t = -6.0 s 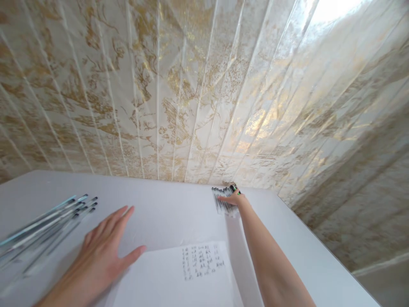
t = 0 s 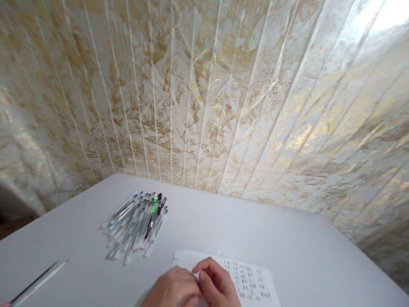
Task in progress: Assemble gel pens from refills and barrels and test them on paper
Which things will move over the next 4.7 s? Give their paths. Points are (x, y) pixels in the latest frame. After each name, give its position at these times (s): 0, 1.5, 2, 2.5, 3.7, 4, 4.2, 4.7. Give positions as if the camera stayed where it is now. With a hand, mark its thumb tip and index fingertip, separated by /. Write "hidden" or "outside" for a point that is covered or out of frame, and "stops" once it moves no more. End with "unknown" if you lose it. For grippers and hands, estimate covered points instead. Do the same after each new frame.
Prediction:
black retractable pen: (158, 207) (162, 205) (197, 218) (212, 250) (217, 252) (211, 244) (214, 254) (214, 246)
left hand: (191, 280)/(198, 285) (135, 210)/(134, 203) (195, 238)/(194, 244) (199, 254)/(198, 255) (198, 256)/(194, 268) (191, 244)/(184, 267) (194, 246)/(188, 262) (195, 252)/(188, 266)
right hand: (199, 270)/(194, 275) (162, 211)/(161, 220) (199, 245)/(198, 261) (236, 235)/(232, 250) (229, 235)/(230, 247) (228, 244)/(227, 238) (228, 241)/(224, 247) (229, 242)/(227, 246)

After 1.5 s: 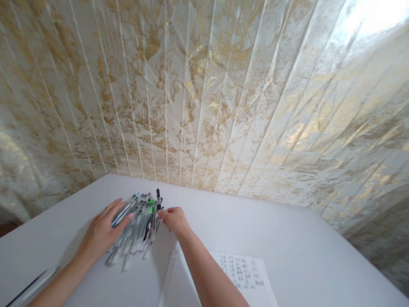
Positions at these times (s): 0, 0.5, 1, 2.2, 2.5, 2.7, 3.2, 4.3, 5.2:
bunch of gel pens: (135, 227) (135, 227) (135, 227) (135, 227) (135, 227) (135, 227) (135, 227) hidden (158, 217)
black retractable pen: (158, 206) (195, 218) (211, 248) (215, 250) (210, 243) (213, 252) (212, 245) (216, 235) (223, 243)
green retractable pen: (151, 210) (151, 210) (151, 210) (151, 210) (151, 210) (151, 210) (151, 210) (151, 210) (193, 206)
left hand: (131, 213)/(130, 205) (194, 238)/(193, 244) (198, 254)/(197, 254) (197, 256)/(193, 267) (190, 244)/(183, 267) (193, 246)/(187, 262) (194, 251)/(187, 265) unknown
right hand: (159, 212)/(159, 221) (198, 245)/(197, 261) (234, 233)/(230, 248) (227, 233)/(228, 244) (227, 242)/(225, 237) (227, 239)/(222, 245) (227, 241)/(226, 244) (231, 232)/(227, 240) (234, 233)/(236, 244)

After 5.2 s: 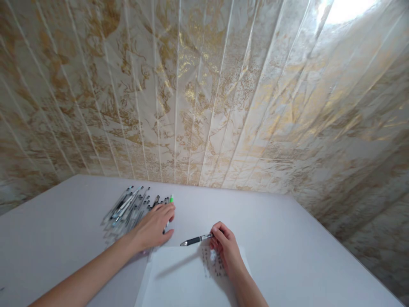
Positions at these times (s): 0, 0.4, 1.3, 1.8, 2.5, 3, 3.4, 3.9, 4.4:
bunch of gel pens: (133, 217) (120, 219) stops
black retractable pen: (201, 238) (200, 230) (198, 227) (194, 227) (191, 229) (198, 223) (212, 211) (194, 231) (191, 236)
green retractable pen: (171, 203) (156, 204) stops
left hand: (171, 229)/(174, 225) (160, 232)/(167, 222) (183, 241)/(181, 245) (187, 239)/(186, 242) (186, 241)/(187, 239) (187, 240)/(192, 234) (185, 239)/(190, 238) (184, 233)/(187, 233) (188, 240)/(188, 244)
right hand: (213, 226)/(215, 237) (213, 222)/(216, 228) (208, 212)/(214, 222) (204, 216)/(204, 213) (198, 220)/(197, 212) (203, 215)/(207, 203) (214, 209)/(218, 201) (194, 225)/(194, 216) (191, 225)/(194, 232)

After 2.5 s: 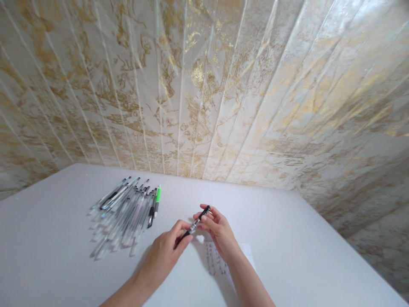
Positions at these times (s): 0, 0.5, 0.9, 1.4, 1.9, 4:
black retractable pen: (196, 224) (203, 218) (218, 206) (199, 227) (197, 233) (183, 187)
black pen grip section: hidden hidden (188, 236) (182, 233) (182, 240) (177, 187)
left hand: (189, 236)/(190, 233) (190, 235)/(196, 229) (189, 235)/(194, 233) (188, 229)/(190, 228) (192, 235)/(192, 239) (180, 182)/(177, 181)
right hand: (203, 215)/(202, 207) (208, 209)/(211, 197) (219, 204)/(223, 196) (198, 220)/(198, 211) (196, 220)/(198, 228) (181, 185)/(184, 182)

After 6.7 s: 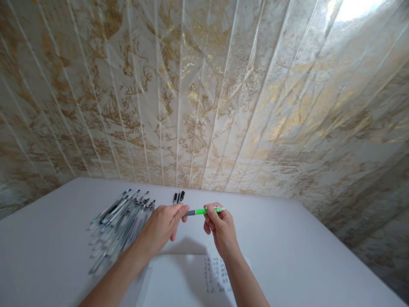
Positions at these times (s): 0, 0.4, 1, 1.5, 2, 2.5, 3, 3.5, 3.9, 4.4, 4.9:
green retractable pen: (202, 211) (207, 210) (212, 215) (212, 219) (229, 209) (207, 224) (207, 226) (214, 222) (207, 207) (200, 199) (196, 200)
grey pen grip section: hidden hidden hidden hidden (191, 236) (188, 239) (191, 245) (188, 249) (196, 212) (194, 209) (193, 206)
thin pen refill: hidden hidden hidden hidden (199, 219) (198, 220) (201, 227) (204, 226) (201, 216) (198, 203) (193, 205)
small black pen part: hidden hidden hidden hidden hidden (201, 241) (185, 277) stops
left hand: (189, 206)/(185, 225) (190, 215)/(185, 215) (202, 219)/(202, 233) (205, 220)/(210, 238) (200, 218)/(204, 226) (203, 222)/(201, 231) (203, 230)/(200, 237) (196, 233)/(194, 238) (201, 201)/(199, 198) unknown
right hand: (209, 206)/(207, 211) (215, 202)/(213, 209) (214, 205)/(214, 211) (217, 207)/(214, 213) (229, 199)/(225, 205) (202, 215)/(200, 218) (204, 214)/(205, 221) (211, 211)/(212, 218) (201, 204)/(202, 204) (196, 198)/(198, 197) (201, 242)/(200, 236)

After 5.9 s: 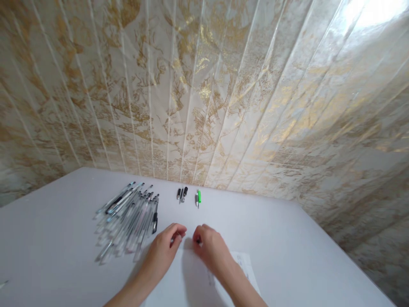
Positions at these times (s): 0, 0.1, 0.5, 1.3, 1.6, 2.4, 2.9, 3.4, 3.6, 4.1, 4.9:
grey pen grip section: (196, 200) (196, 200) (196, 200) (196, 200) (196, 200) (196, 200) (196, 200) (188, 196) (191, 198) stops
small black pen part: (197, 242) (207, 207) (205, 200) (200, 202) stops
small white pen plunger: (205, 218) (205, 212) (206, 199) hidden hidden hidden hidden hidden hidden hidden hidden
clear gel pen: hidden hidden hidden hidden hidden (147, 210) (170, 214) (164, 204) (165, 205) (166, 208) (191, 259)
left hand: (181, 236)/(187, 236) (181, 236)/(186, 236) (179, 236)/(186, 238) (179, 239)/(188, 242) (167, 217)/(171, 218) (138, 208)/(140, 203) (167, 218)/(166, 223) (166, 212)/(161, 219) (165, 213)/(162, 220) (166, 214)/(163, 222) (183, 272)/(183, 279)
right hand: (200, 240)/(194, 239) (206, 211)/(203, 211) (201, 201)/(202, 199) (201, 198)/(203, 195) (176, 209)/(180, 210) (140, 218)/(147, 214) (174, 210)/(170, 213) (191, 196)/(194, 190) (197, 194)/(201, 191) (190, 193)/(194, 189) (215, 273)/(206, 273)

